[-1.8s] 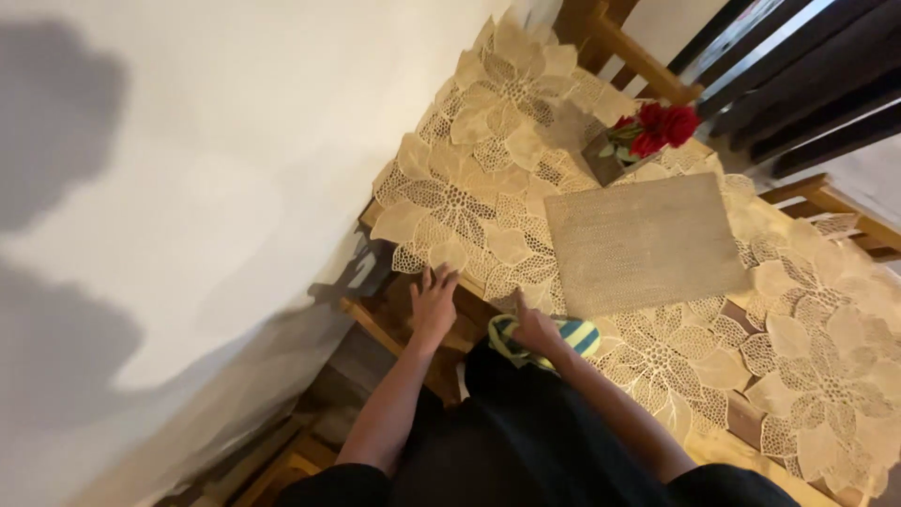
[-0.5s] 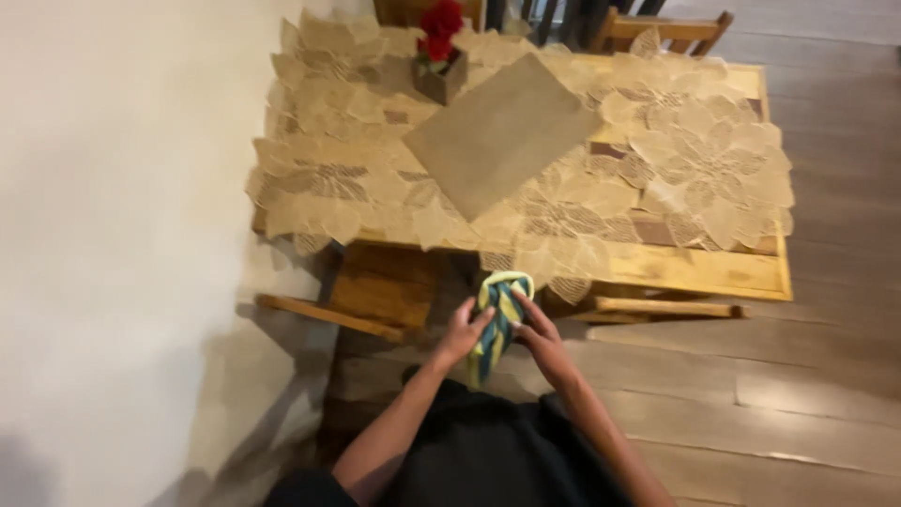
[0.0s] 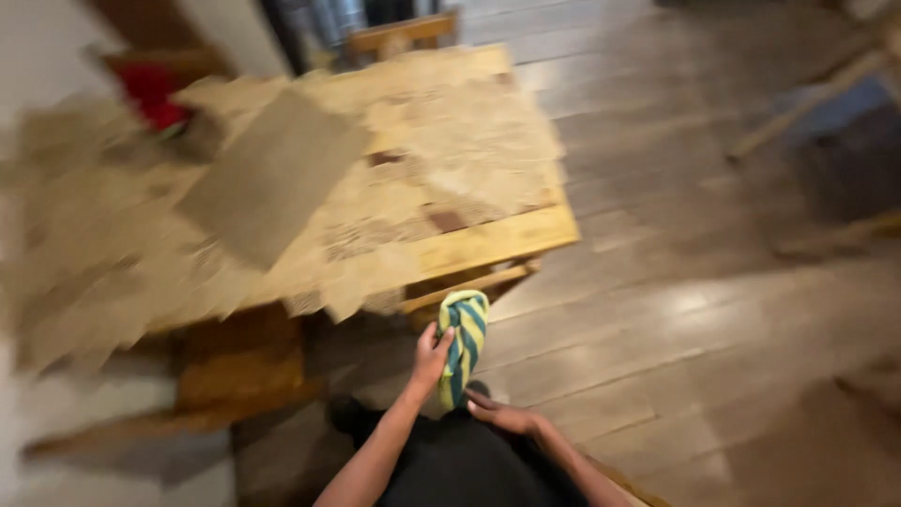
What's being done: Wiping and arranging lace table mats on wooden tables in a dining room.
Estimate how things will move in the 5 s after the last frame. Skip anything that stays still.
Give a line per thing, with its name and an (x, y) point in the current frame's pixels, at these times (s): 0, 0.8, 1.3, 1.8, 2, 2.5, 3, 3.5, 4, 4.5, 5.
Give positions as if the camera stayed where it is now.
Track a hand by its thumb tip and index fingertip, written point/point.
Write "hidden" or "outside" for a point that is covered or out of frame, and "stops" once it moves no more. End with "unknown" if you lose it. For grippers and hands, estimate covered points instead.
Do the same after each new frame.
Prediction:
yellow and blue striped cloth: (462, 338) (683, 308) (628, 83) (594, 134) (593, 135) (570, 115) (505, 82) (508, 109) (522, 124) (463, 119) (481, 95)
cream flower-shaped lace mat: (479, 148) (479, 148) (479, 148) (479, 148) (479, 148) (479, 148) (436, 207) (488, 216) (489, 223) (289, 73) (254, 83)
left hand: (452, 330)/(451, 326) (678, 297)/(665, 287) (615, 88)/(604, 86) (600, 139)/(580, 139) (613, 136)/(590, 137) (519, 140)/(495, 141) (469, 213)/(442, 263) (547, 214)/(555, 237) (522, 217)/(516, 221) (286, 77)/(279, 86) (406, 146)/(378, 163)
right hand: (469, 407)/(465, 387) (717, 382)/(685, 366) (714, 105)/(700, 100) (619, 134)/(601, 131) (596, 130)/(574, 132) (567, 89)/(555, 100) (496, 72)/(488, 83) (520, 106)/(494, 108) (525, 129)/(508, 141) (453, 105)/(446, 115) (470, 90)/(451, 85)

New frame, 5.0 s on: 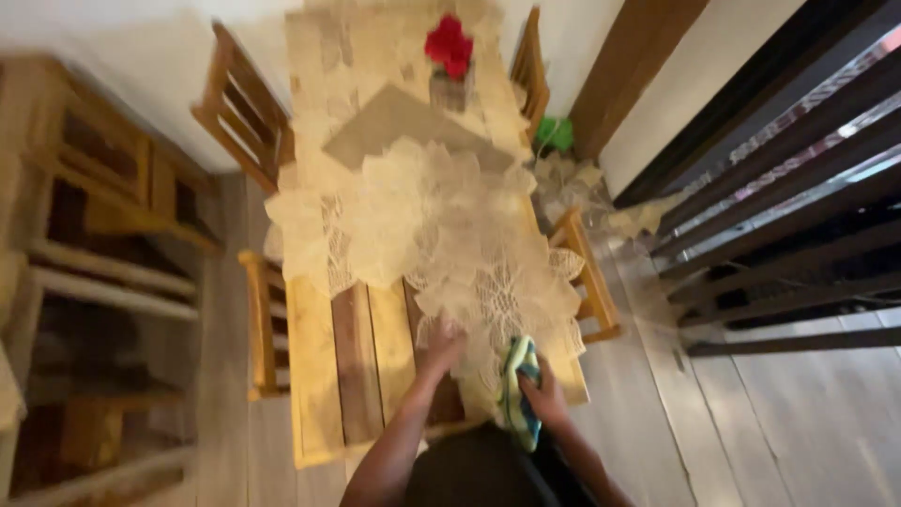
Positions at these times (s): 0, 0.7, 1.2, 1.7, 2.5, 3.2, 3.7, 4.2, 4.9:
yellow and blue striped cloth: (520, 390) (499, 297) (505, 335) (512, 314) (524, 323) (525, 347) (506, 351) (534, 353) (547, 338)
left hand: (458, 326)/(440, 303) (461, 411)/(443, 384) (452, 386)/(457, 346) (459, 360)/(463, 320) (449, 358)/(436, 324) (455, 386)/(442, 342) (459, 391)/(446, 349) (454, 397)/(440, 355) (471, 349)/(448, 326)
right hand: (521, 378)/(524, 358) (493, 309)/(487, 294) (516, 369)/(497, 354) (518, 345)/(500, 321) (521, 365)/(510, 331) (532, 385)/(514, 356) (511, 390)/(501, 357) (535, 386)/(524, 358) (548, 365)/(532, 331)

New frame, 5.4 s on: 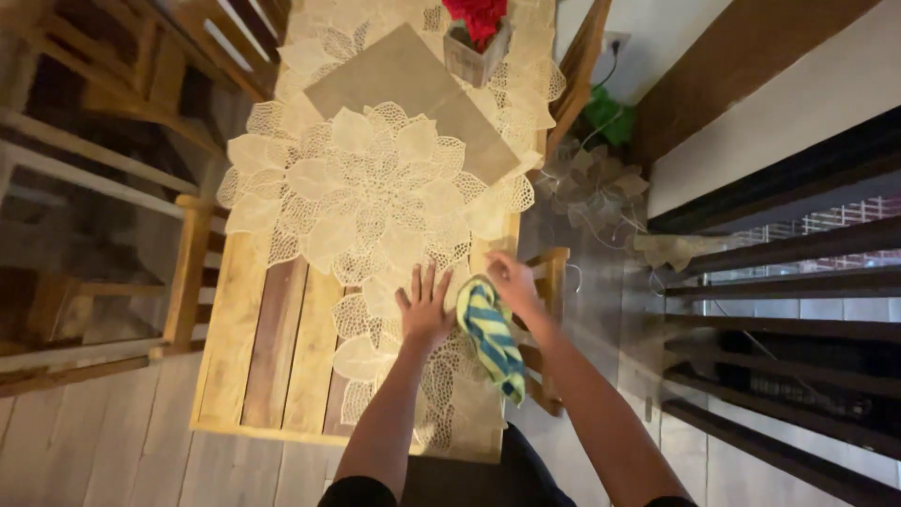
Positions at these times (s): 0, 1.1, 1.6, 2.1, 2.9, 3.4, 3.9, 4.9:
yellow and blue striped cloth: (489, 335) (489, 335) (489, 335) (467, 351) (449, 380) (467, 404) (519, 435) (317, 423)
cream flower-shaped lace mat: (380, 192) (380, 192) (380, 192) (380, 192) (390, 212) (373, 324) (370, 356) (375, 355)
left hand: (455, 313)/(446, 272) (457, 323)/(453, 288) (456, 326)/(447, 292) (428, 316)/(419, 280) (399, 288)/(399, 277) (357, 407)/(356, 398) (354, 444)/(359, 435) (283, 447)/(289, 418)
right hand: (481, 272)/(481, 259) (507, 289)/(523, 266) (504, 283)/(525, 271) (476, 389)/(496, 356) (467, 412)/(482, 378) (505, 402)/(517, 372) (526, 429)/(541, 411) (341, 437)/(344, 397)

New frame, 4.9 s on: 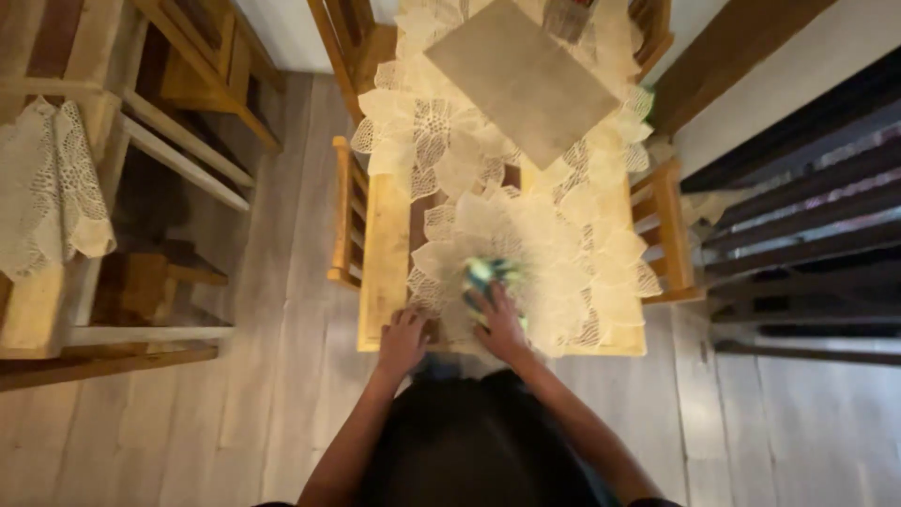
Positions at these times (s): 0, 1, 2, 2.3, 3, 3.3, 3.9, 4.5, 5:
yellow and blue striped cloth: (490, 284) (554, 258) (533, 233) (505, 239) (539, 220) (545, 223) (542, 241) (545, 216) (546, 219)
cream flower-shaped lace mat: hidden hidden (376, 178) (387, 188) (370, 202) (374, 217) (610, 117) (379, 143) (417, 139)
left hand: (426, 339)/(428, 315) (446, 294)/(427, 254) (416, 219)/(396, 217) (431, 233)/(418, 227) (366, 256)/(347, 253) (421, 258)/(422, 229) (600, 157)/(612, 141) (421, 216)/(420, 202) (484, 190)/(480, 172)
right hand: (477, 326)/(481, 288) (555, 297)/(553, 269) (537, 258)/(534, 241) (513, 282)/(502, 255) (535, 263)/(536, 237) (537, 260)/(540, 234) (540, 263)/(542, 243) (539, 257)/(540, 230) (541, 259)/(541, 232)

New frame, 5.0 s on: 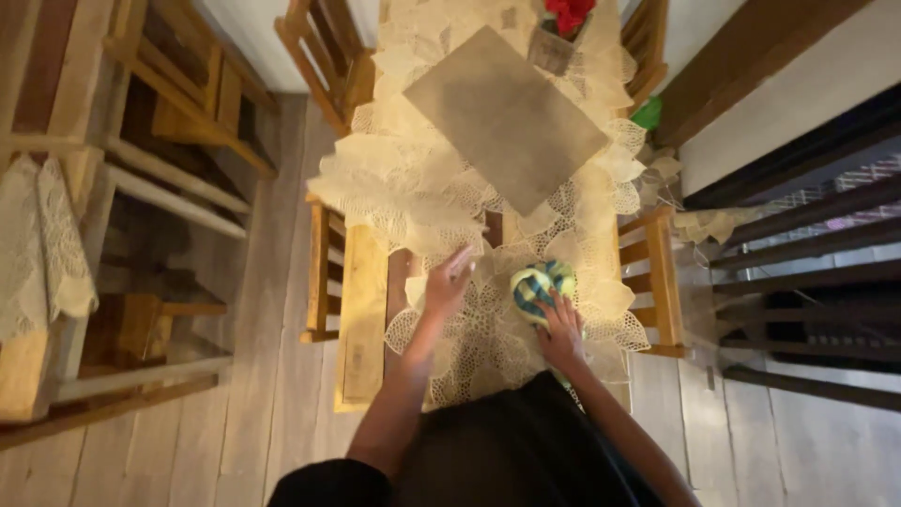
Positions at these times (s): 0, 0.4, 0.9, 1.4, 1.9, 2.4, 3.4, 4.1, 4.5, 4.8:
yellow and blue striped cloth: (542, 289) (498, 325) (548, 273) (505, 297) (461, 307) (557, 334) (523, 305) (643, 302) (440, 308) (467, 236)
cream flower-shaped lace mat: (479, 327) (479, 327) (479, 327) (479, 327) (479, 327) (479, 327) (486, 364) (485, 308) (485, 317) (485, 317)
cream flower-shaped lace mat: (405, 204) (399, 215) (381, 223) stops
left hand: (474, 265)/(471, 244) (444, 295)/(443, 268) (443, 329)/(422, 286) (441, 337)/(388, 317) (432, 351)/(385, 323) (416, 357)/(396, 335) (486, 367)/(503, 331) (469, 388)/(486, 365) (456, 393)/(460, 358) (460, 402)/(460, 358)
right hand: (538, 329)/(537, 300) (520, 363)/(511, 342) (550, 306)/(549, 284) (529, 317)/(519, 307) (478, 347)/(461, 324) (542, 375)/(548, 347) (505, 356)/(515, 331) (638, 330)/(650, 309) (467, 352)/(444, 336) (482, 271)/(462, 261)

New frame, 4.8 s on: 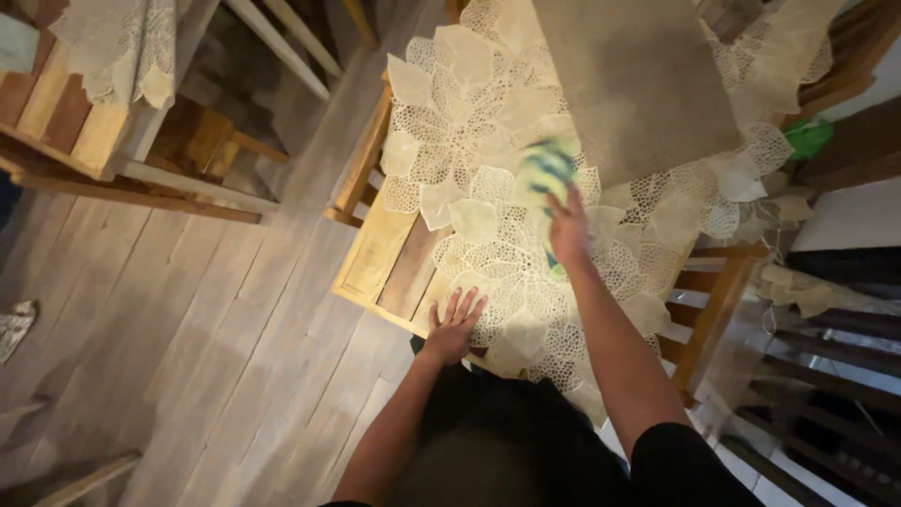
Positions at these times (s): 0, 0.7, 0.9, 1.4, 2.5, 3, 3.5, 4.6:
yellow and blue striped cloth: (549, 183) (608, 221) (505, 268) (497, 277) (616, 328) (595, 297) (486, 292) (465, 251)
cream flower-shaped lace mat: (528, 275) (528, 275) (528, 275) (528, 275) (625, 166) (516, 221) (513, 243) (509, 234)
left hand: (465, 336)/(483, 297) (485, 344)/(482, 288) (480, 342)/(484, 302) (464, 328)/(473, 327) (505, 136)/(511, 121) (451, 289)/(457, 280) (449, 307)/(446, 298) (436, 185)/(424, 161)
right hand: (547, 225)/(531, 207) (580, 273)/(590, 251) (481, 310)/(480, 289) (500, 291)/(503, 258) (649, 342)/(685, 330) (600, 313)/(632, 280) (495, 303)/(506, 264) (461, 275)/(461, 236)

